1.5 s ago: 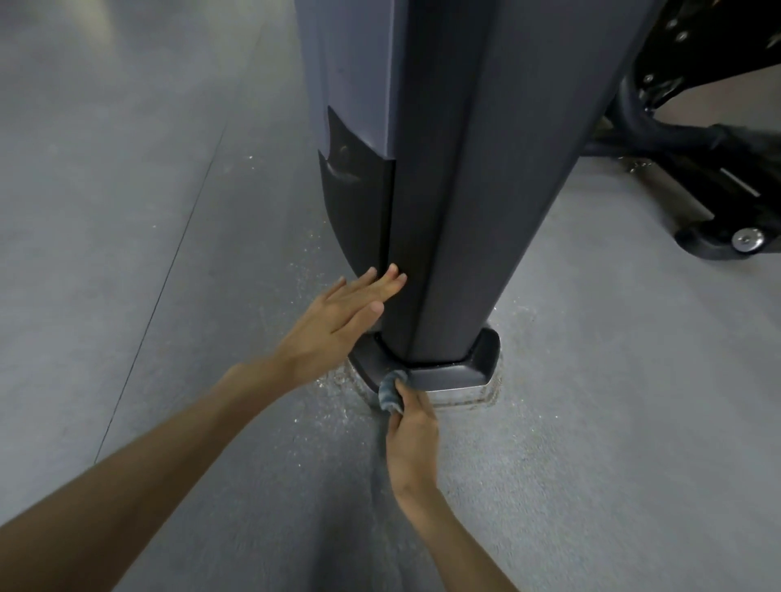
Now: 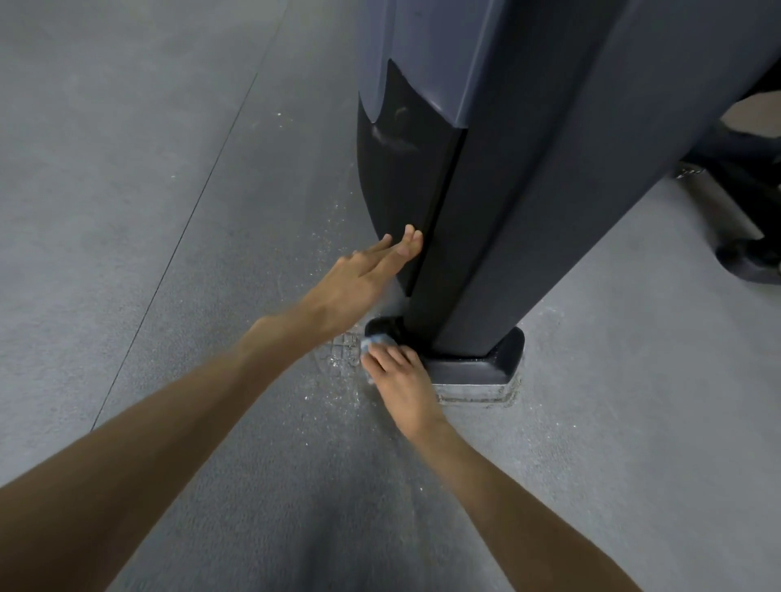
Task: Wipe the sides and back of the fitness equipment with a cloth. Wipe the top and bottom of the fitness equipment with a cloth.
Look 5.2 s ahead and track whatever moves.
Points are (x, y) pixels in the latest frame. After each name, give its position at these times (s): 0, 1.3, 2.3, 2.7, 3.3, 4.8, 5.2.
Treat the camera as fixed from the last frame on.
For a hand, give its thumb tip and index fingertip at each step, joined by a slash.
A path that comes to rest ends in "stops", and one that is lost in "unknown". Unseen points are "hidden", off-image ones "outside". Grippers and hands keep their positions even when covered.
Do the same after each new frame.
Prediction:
blue-grey cleaning cloth: (375, 344) (431, 394) hidden hidden hidden hidden hidden
right hand: (382, 388)/(370, 364) (440, 406)/(440, 375) unknown

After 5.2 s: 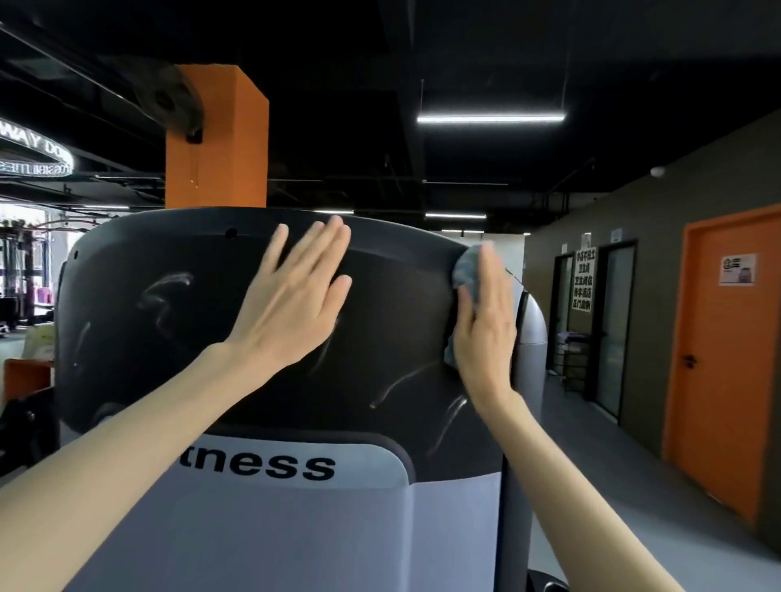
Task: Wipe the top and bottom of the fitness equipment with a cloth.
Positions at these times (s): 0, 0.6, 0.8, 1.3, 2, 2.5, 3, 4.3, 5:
blue-grey cleaning cloth: (467, 276) (432, 321) (388, 379) (432, 382) (403, 245) (261, 297) (322, 247) (259, 248) (279, 331)
left hand: (343, 274)/(336, 224) (369, 272)/(363, 237) (369, 274)/(361, 237) (369, 279)/(361, 238) (266, 245)/(266, 196) (206, 252)/(221, 210) (205, 248)/(220, 210) (215, 254)/(214, 213) (257, 335)/(247, 286)
right hand: (469, 285)/(486, 245) (435, 351)/(427, 318) (419, 388)/(390, 366) (443, 400)/(432, 366) (377, 259)/(383, 246) (265, 333)/(244, 294) (323, 264)/(334, 225) (257, 286)/(259, 244) (277, 361)/(282, 323)

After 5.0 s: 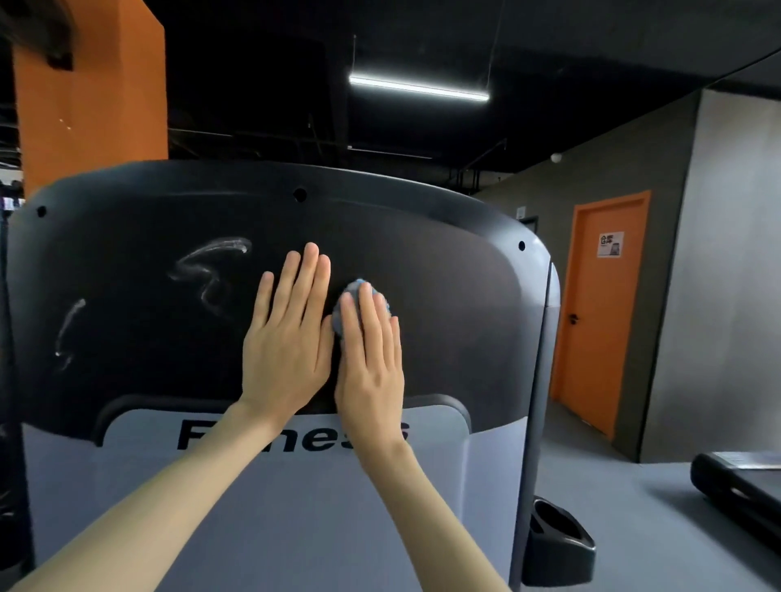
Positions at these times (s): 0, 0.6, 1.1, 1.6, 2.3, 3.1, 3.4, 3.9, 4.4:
blue-grey cleaning cloth: (355, 303) (414, 328) (438, 386) (449, 348) (421, 343) (509, 301) (518, 360) (347, 191) (232, 172)
left hand: (328, 308)/(314, 256) (328, 311)/(316, 257) (329, 310)/(317, 256) (329, 310)/(317, 257) (328, 309)/(316, 257) (329, 310)/(317, 258) (330, 310)/(316, 256) (266, 281)/(269, 230) (110, 230)/(101, 177)
right hand: (355, 334)/(358, 294) (417, 359)/(427, 315) (438, 413)/(440, 374) (439, 366)/(450, 333) (412, 358)/(427, 326) (501, 308)/(529, 295) (509, 365)/(536, 354) (355, 209)/(367, 161) (234, 176)/(240, 142)

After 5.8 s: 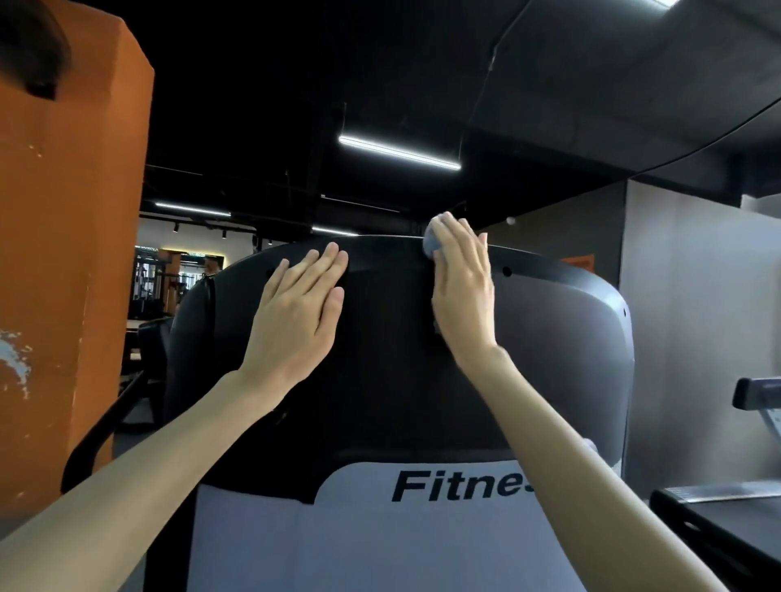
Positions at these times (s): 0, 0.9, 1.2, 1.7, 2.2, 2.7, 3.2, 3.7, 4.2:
blue-grey cleaning cloth: (433, 238) (353, 369) (472, 359) (426, 242) (458, 265) (361, 263) (419, 328) (294, 253) (243, 258)
left hand: (334, 285)/(338, 252) (340, 295)/(337, 252) (341, 302)/(337, 252) (349, 289)/(340, 248) (467, 251)/(433, 242) (342, 270)/(355, 242) (442, 249)/(434, 235) (290, 253)/(283, 233) (246, 291)/(244, 255)
right hand: (446, 253)/(443, 221) (378, 402)/(362, 351) (481, 385)/(485, 341) (425, 241)/(437, 211) (497, 250)/(474, 233) (485, 261)/(473, 240) (481, 263)/(476, 242) (467, 272)/(469, 240) (348, 285)/(351, 247)

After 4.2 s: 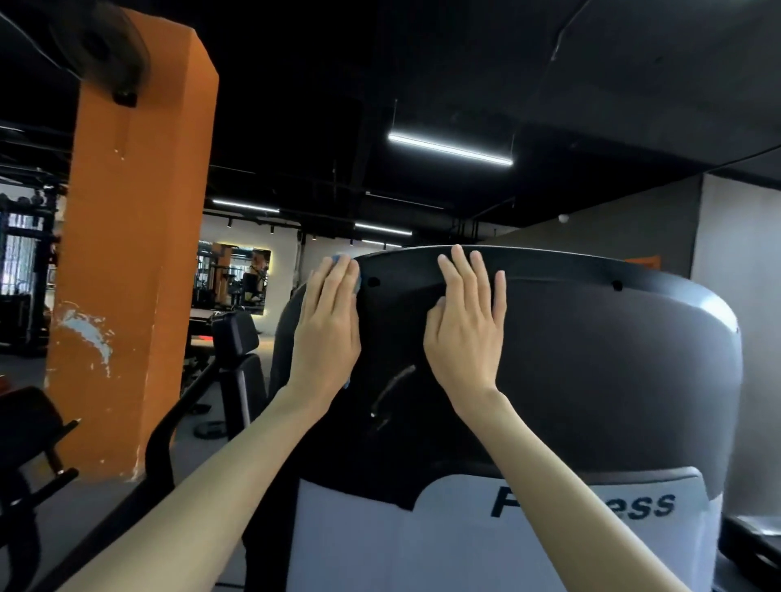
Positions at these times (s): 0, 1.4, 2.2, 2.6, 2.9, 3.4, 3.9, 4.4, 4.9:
blue-grey cleaning cloth: (344, 266) (350, 294) (411, 441) (446, 375) (470, 438) (429, 448) (375, 301) (337, 275) (295, 294)
left hand: (346, 298)/(344, 263) (360, 333)/(371, 296) (392, 456)/(429, 449) (435, 407)/(477, 391) (455, 459)/(495, 456) (405, 479)/(451, 464) (353, 329)/(371, 293) (328, 284)/(331, 256) (280, 296)/(299, 279)
right hand: (450, 296)/(450, 257) (475, 313)/(471, 271) (522, 381)/(516, 335) (548, 398)/(534, 350) (554, 409)/(545, 356) (549, 411)/(546, 356) (449, 386)/(436, 324) (376, 329)/(376, 270) (345, 321)/(366, 275)

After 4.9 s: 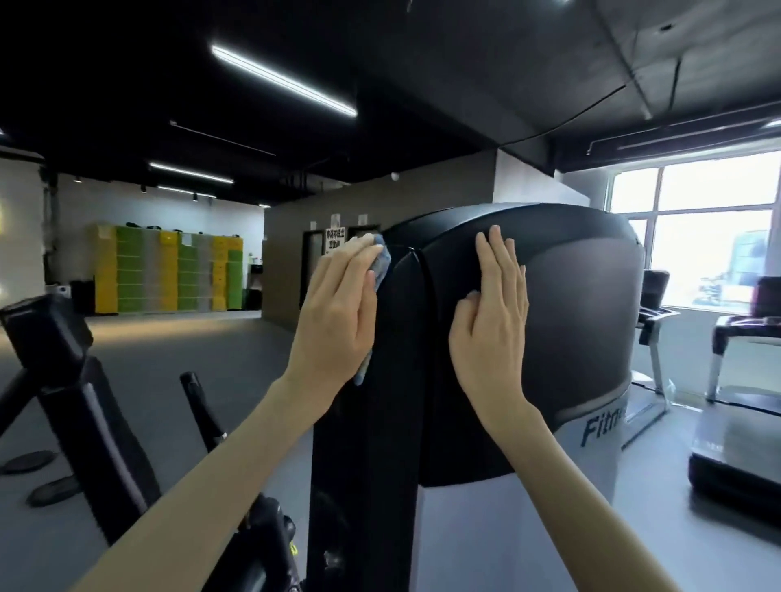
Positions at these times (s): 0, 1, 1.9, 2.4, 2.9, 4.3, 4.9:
blue-grey cleaning cloth: (378, 264) (328, 276) (317, 367) (323, 318) (331, 277) (365, 293) (408, 345)
left hand: (364, 269)/(371, 243) (313, 278)/(331, 262) (304, 368)/(325, 345) (313, 321)/(327, 299) (318, 285)/(335, 262) (379, 343)/(401, 310) (416, 399)/(429, 384)
right hand: (481, 293)/(489, 236) (434, 293)/(446, 243) (404, 289)/(439, 243) (414, 291)/(450, 248) (417, 290)/(444, 247) (486, 436)/(477, 352) (480, 452)/(475, 360)

